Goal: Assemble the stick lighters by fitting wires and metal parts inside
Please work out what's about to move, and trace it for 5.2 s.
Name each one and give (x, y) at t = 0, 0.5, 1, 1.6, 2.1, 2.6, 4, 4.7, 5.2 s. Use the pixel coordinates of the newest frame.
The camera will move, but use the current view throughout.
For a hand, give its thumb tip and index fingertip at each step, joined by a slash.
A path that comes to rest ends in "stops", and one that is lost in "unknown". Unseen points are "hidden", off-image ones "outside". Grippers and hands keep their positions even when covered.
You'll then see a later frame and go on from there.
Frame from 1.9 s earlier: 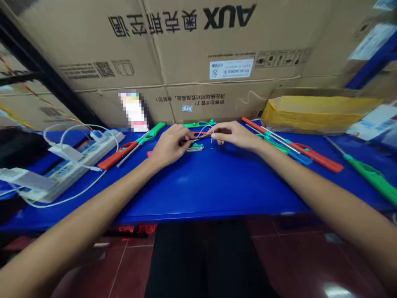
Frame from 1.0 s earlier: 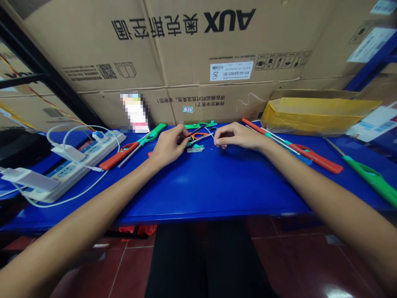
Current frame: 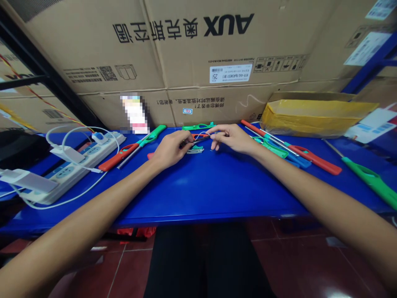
thin white igniter wire: (204, 134) (208, 135) (210, 132) (208, 137) (206, 139) (205, 139) (203, 143) (196, 142) (195, 142)
right hand: (207, 137)/(205, 138) (209, 134)/(211, 137) (215, 127)/(212, 130) (215, 136)/(208, 132) (210, 144)/(206, 144) (212, 141)/(206, 141) (214, 136)/(210, 139) (205, 143)/(204, 144) (205, 144)/(206, 148)

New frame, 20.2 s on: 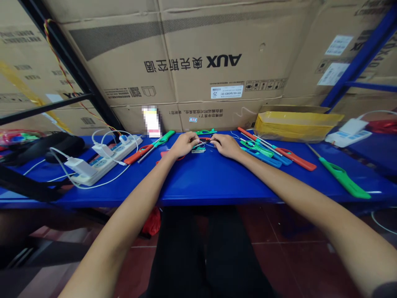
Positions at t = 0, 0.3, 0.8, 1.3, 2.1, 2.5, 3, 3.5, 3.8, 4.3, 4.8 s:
thin white igniter wire: (202, 143) (200, 144) (199, 143) (198, 142) (203, 140) (204, 137) (204, 137) (204, 134) (204, 133) (204, 132) (206, 130)
dark metal lighter tube: (209, 141) (209, 141) (208, 139) (209, 137) (211, 136) (217, 129) (206, 125) (203, 125) (203, 127) (200, 123) (204, 122)
left hand: (199, 140)/(198, 144) (198, 142)/(198, 142) (199, 138)/(199, 137) (195, 131)/(192, 131) (205, 132)/(200, 132) (206, 136)/(202, 137) (202, 139)/(199, 138) (199, 139)/(196, 139) (198, 139)/(195, 140) (198, 136)/(195, 137) (200, 136)/(198, 136)
right hand: (211, 141)/(210, 144) (210, 143)/(209, 143) (209, 142)/(207, 138) (210, 143)/(208, 131) (202, 147)/(200, 146) (206, 142)/(204, 146) (204, 140)/(206, 146) (206, 137)/(208, 141) (208, 133)/(210, 138) (208, 137)/(209, 139) (210, 132)/(213, 135)

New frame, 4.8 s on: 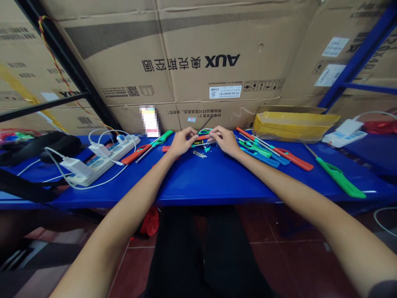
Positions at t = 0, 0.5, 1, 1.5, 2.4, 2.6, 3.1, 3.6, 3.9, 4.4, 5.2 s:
thin white igniter wire: (204, 130) (206, 128) (206, 132) (212, 134) (201, 130) stops
dark metal lighter tube: (202, 122) (206, 121) (197, 138) (202, 142) (202, 135) (205, 133) (205, 133) (203, 138) stops
left hand: (198, 136)/(196, 136) (200, 135)/(198, 135) (201, 138)/(200, 137) (207, 146)/(209, 143) (200, 136)/(201, 137) (199, 136)/(199, 137) (202, 137)/(201, 140) (208, 141)/(209, 138) (208, 140)/(211, 134) (209, 142)/(209, 136) (206, 142)/(210, 137)
right hand: (208, 132)/(211, 135) (211, 125)/(211, 128) (210, 128)/(210, 131) (212, 123)/(214, 126) (222, 136)/(213, 126) (221, 133)/(212, 129) (209, 134)/(206, 129) (209, 133)/(207, 137) (210, 133)/(206, 136) (208, 136)/(208, 139) (209, 137)/(204, 135)

